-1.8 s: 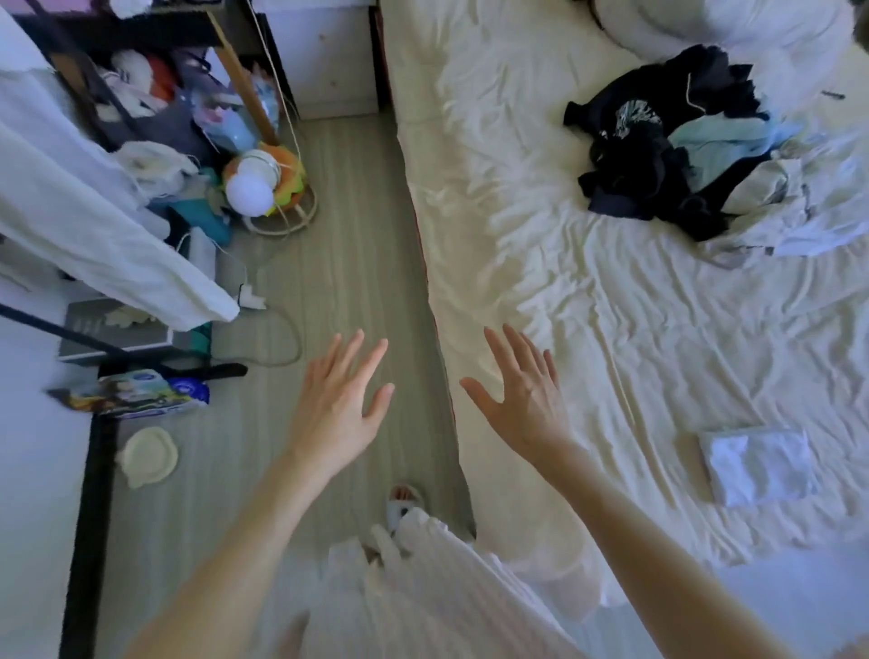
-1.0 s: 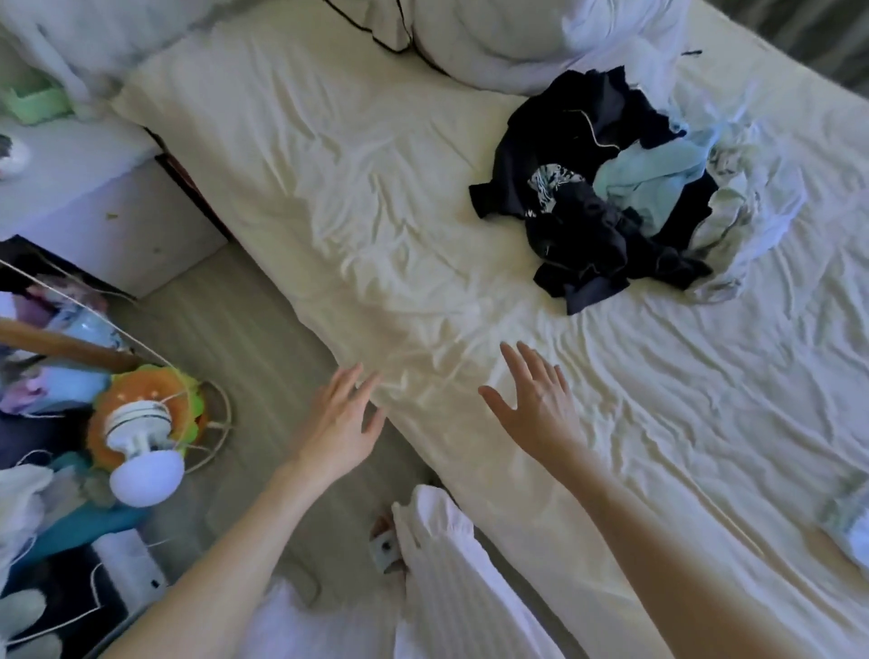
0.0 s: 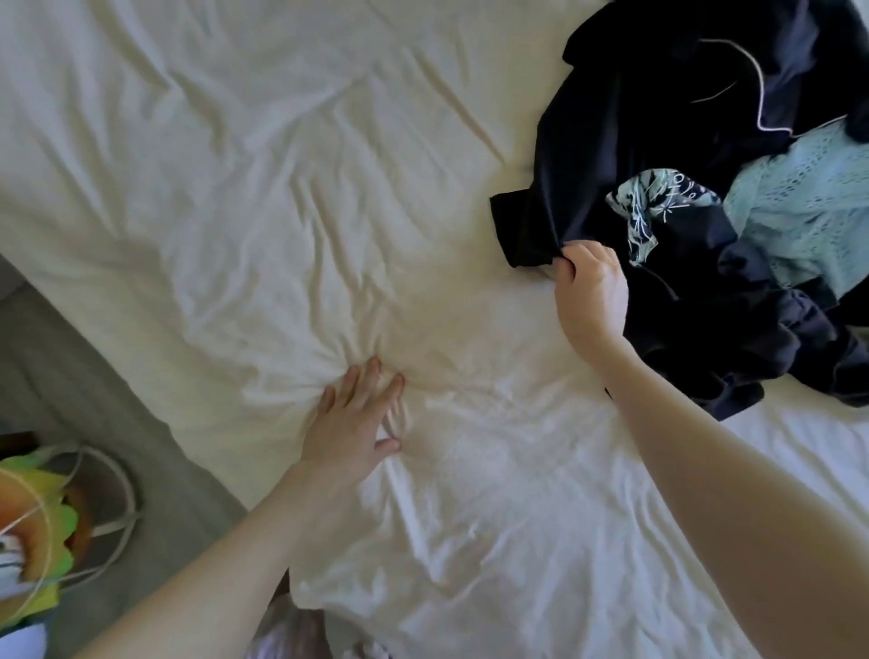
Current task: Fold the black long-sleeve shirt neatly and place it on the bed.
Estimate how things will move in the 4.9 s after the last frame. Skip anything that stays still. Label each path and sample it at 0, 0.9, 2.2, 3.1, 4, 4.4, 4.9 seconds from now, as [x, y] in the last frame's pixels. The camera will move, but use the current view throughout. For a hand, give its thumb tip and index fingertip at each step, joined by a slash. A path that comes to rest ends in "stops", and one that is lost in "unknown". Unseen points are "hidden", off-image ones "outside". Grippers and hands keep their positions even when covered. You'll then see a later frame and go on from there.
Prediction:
black long-sleeve shirt with white piping: [652, 109] [441, 300] [426, 297] [385, 254] [309, 307] [285, 314] [325, 366]
left hand: [401, 433]/[397, 366] [237, 490]/[247, 492] [271, 321]/[264, 297] [409, 323]/[417, 293] [466, 213]/[478, 218] [452, 110]/[461, 97] [286, 219]/[283, 251]
right hand: [570, 254]/[565, 251] [403, 388]/[441, 361] [477, 346]/[510, 303] [503, 282]/[504, 262] [511, 158]/[484, 98] [615, 5]/outside [531, 53]/[547, 131]

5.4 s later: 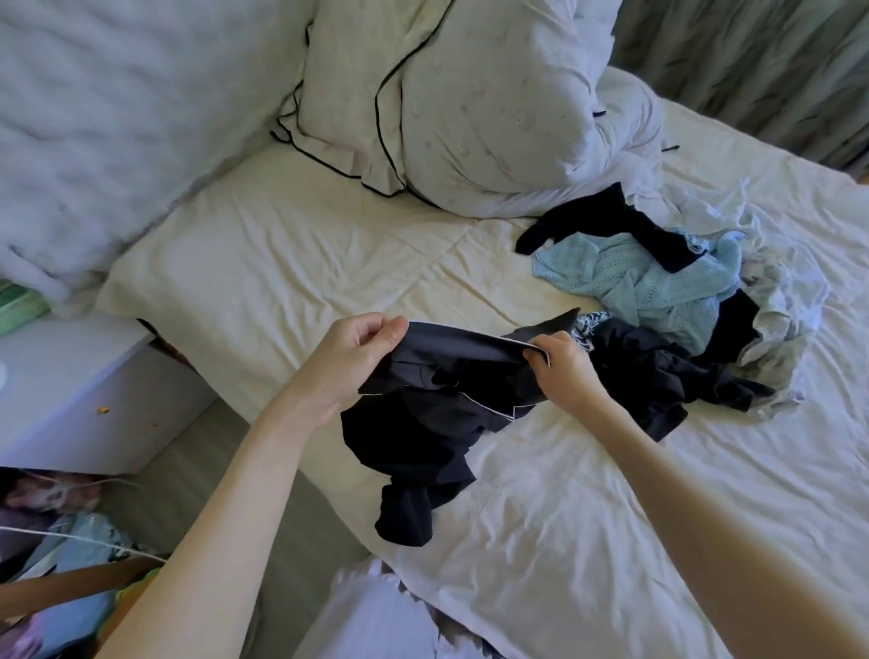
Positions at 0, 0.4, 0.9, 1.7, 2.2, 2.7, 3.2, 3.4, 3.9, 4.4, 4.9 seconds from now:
black long-sleeve shirt with white piping: [434, 408] [426, 419] [429, 411] [452, 177] [476, 284] [432, 309] [451, 286] [469, 303] [445, 290] [459, 328] [508, 604]
left hand: [406, 316]/[410, 344] [341, 333]/[334, 335] [330, 336]/[338, 317] outside outside outside outside outside outside outside [332, 454]/[334, 468]
right hand: [529, 351]/[527, 357] [533, 342]/[530, 349] [534, 324]/[531, 315] outside outside outside outside outside outside outside [774, 354]/[819, 435]

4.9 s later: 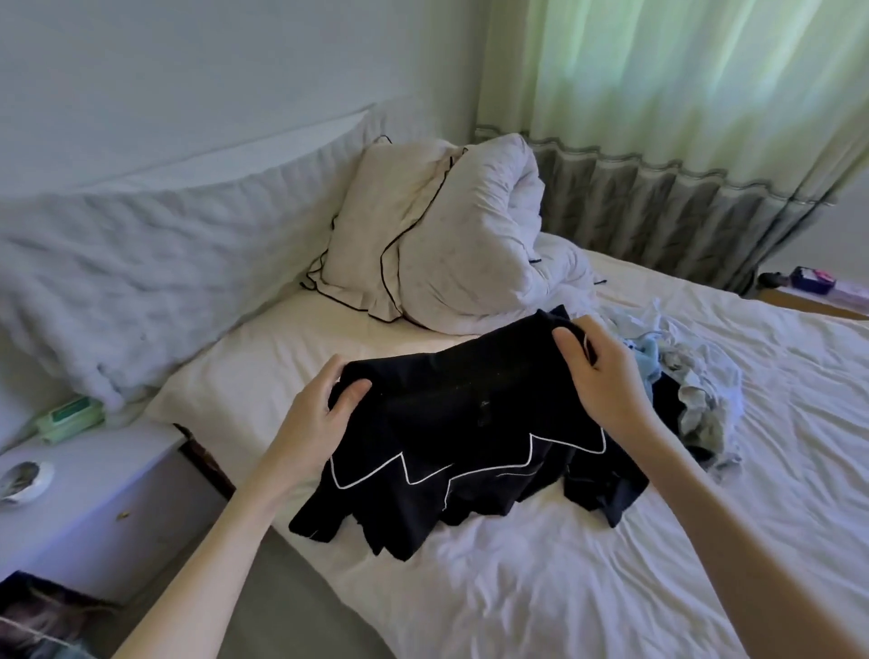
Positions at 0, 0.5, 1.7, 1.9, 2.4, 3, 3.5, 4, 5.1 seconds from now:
black long-sleeve shirt with white piping: [455, 448] [431, 542] [429, 479] [432, 488] [418, 477] [417, 474] [416, 466] [408, 468] [407, 477]
left hand: [374, 375]/[374, 385] [269, 391]/[254, 389] [343, 429]/[345, 417] [330, 454]/[325, 458] [254, 400]/[255, 402] [309, 458]/[314, 464] [316, 446]/[308, 461] [336, 547]/[341, 545] [312, 598]/[314, 596]
right hand: [551, 327]/[560, 347] [665, 393]/[653, 404] [433, 415]/[436, 409] [402, 452]/[407, 435] [399, 486]/[407, 456] [379, 376]/[397, 379] [384, 367]/[390, 363] [394, 514]/[414, 492] [424, 582]/[434, 551]

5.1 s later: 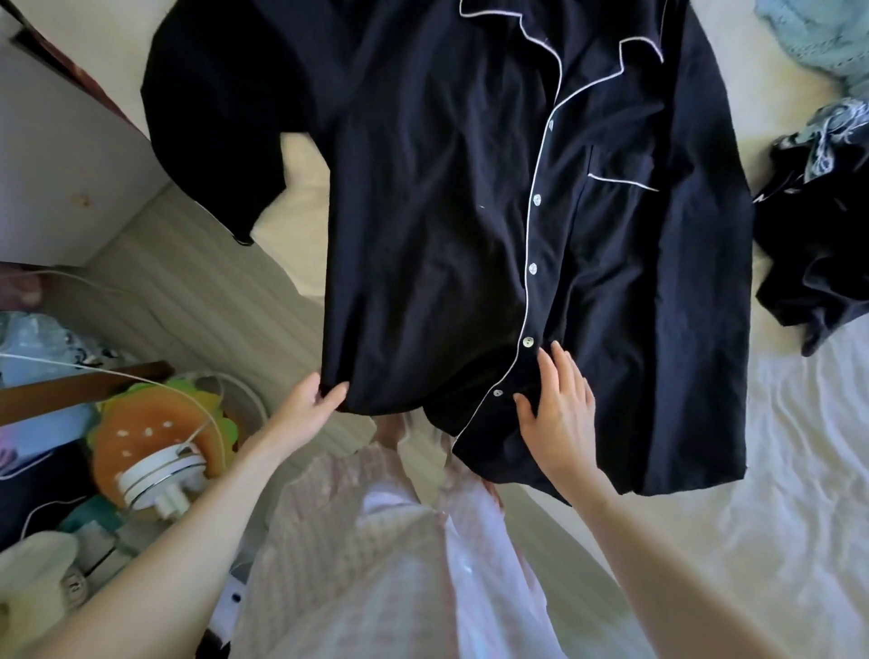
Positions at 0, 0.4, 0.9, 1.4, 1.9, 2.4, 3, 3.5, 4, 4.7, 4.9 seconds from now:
black long-sleeve shirt with white piping: [516, 224] [515, 234] [518, 256] [532, 253] [515, 242] [557, 229] [544, 226] [567, 223] [560, 235] [592, 259] [599, 265]
left hand: [347, 383]/[349, 375] [337, 437]/[330, 453] [299, 432]/[290, 425] [453, 432]/[455, 399] [626, 347]/[609, 307] [709, 312]/[695, 320] [662, 285]/[657, 242] [645, 304]/[660, 257] [627, 490]/[605, 449] [673, 495]/[674, 505] [655, 476]/[652, 474]
right hand: [523, 397]/[542, 354] [493, 418]/[469, 392] [515, 483]/[509, 473] [625, 401]/[641, 364] [706, 196]/[743, 184] [834, 118]/[820, 133] [757, 145]/[750, 130] [743, 175]/[755, 133] [673, 444]/[684, 468] [702, 487]/[717, 508] [729, 506]/[748, 521]

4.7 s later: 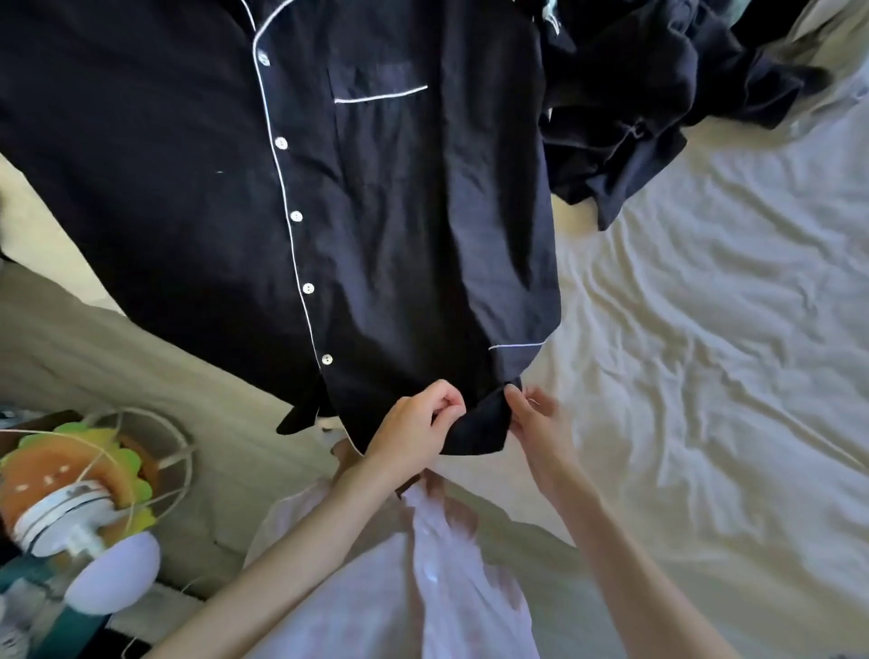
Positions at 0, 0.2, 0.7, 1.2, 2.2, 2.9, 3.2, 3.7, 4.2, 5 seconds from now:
black long-sleeve shirt with white piping: [306, 183] [307, 187] [311, 186] [321, 191] [320, 172] [293, 152] [260, 159] [283, 162] [285, 135] [301, 123]
left hand: [460, 405]/[459, 414] [434, 390]/[440, 389] [385, 376]/[401, 330] [380, 373]/[401, 336] [407, 312]/[418, 309] [357, 205]/[365, 204] [83, 141]/[90, 142] [236, 81]/[230, 72] outside outside
right hand: [503, 389]/[510, 407] [530, 402]/[545, 412] [518, 412]/[521, 419] [558, 419]/[548, 431] [549, 272]/[556, 276] [440, 272]/[437, 277] [381, 201]/[386, 203] [442, 102]/[428, 122] [488, 119]/[480, 147] [488, 112]/[503, 110]

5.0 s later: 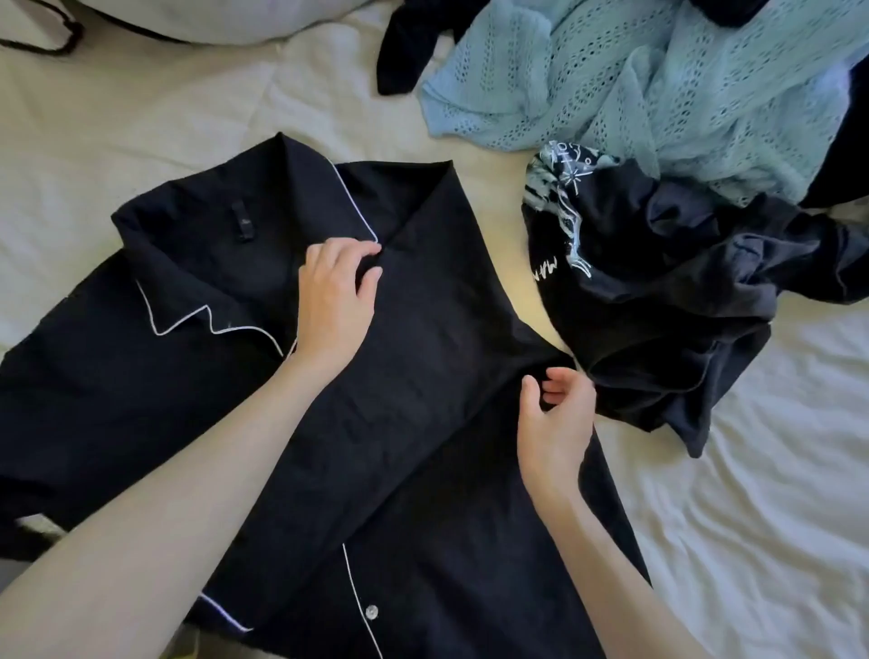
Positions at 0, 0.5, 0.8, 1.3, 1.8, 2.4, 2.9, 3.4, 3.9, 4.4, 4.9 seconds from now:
black long-sleeve shirt with white piping: [333, 435] [335, 434] [328, 447] [266, 474] [211, 504] [315, 469] [315, 475] [336, 449] [343, 440] [350, 422] [359, 429]
left hand: [375, 268]/[374, 247] [195, 499]/[180, 482] [144, 565]/[143, 548] outside outside [173, 613]/[161, 556] [224, 605]/[216, 618] [305, 589]/[314, 528] [315, 624]/[359, 593] [390, 636]/[408, 571] [306, 625]/[324, 572]
right hand: [530, 373]/[545, 365] [327, 544]/[323, 484] [258, 601]/[248, 536] [190, 543]/[167, 478] [167, 543]/[164, 481] [304, 557]/[319, 532] [379, 579]/[369, 573] [405, 546]/[418, 546] [405, 533]/[443, 533] [542, 551]/[547, 529] [540, 521]/[578, 476]

